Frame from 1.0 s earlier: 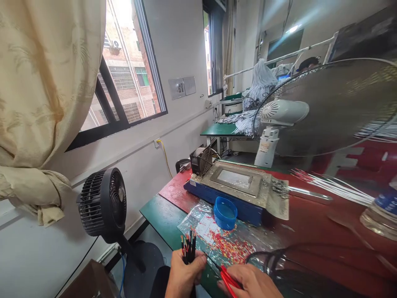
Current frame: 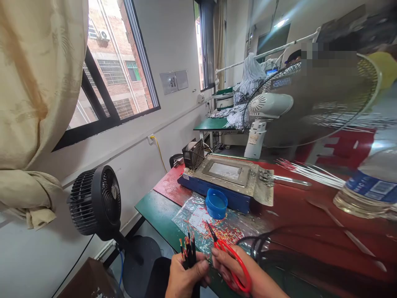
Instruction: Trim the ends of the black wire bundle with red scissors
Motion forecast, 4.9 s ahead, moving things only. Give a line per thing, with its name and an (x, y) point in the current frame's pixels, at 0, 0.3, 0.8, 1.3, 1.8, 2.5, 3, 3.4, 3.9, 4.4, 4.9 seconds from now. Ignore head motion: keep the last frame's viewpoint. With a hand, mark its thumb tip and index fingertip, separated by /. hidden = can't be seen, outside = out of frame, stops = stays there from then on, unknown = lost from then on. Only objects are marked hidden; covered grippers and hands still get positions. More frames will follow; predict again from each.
black wire bundle: (189, 256) (190, 257) (193, 260) (194, 261) (192, 258) (192, 260) (190, 260) (190, 259) (193, 261) stops
left hand: (206, 260)/(209, 264) (207, 261)/(211, 270) (208, 263)/(213, 271) (208, 264)/(213, 275) (207, 262)/(212, 272) (207, 261)/(209, 268) (206, 262)/(206, 262) (205, 261)/(206, 263) (206, 263)/(211, 268) (209, 269)/(216, 274) (207, 266)/(211, 269)

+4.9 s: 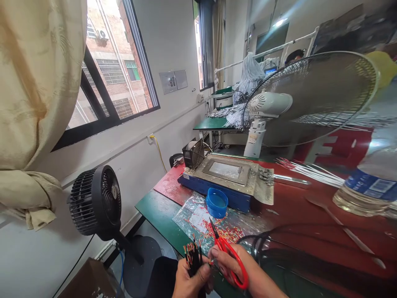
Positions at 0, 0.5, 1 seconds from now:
left hand: (208, 265)/(212, 268) (204, 260)/(206, 262) (203, 258)/(205, 260)
right hand: (210, 245)/(219, 265) (209, 254)/(216, 266) (207, 254)/(206, 257)

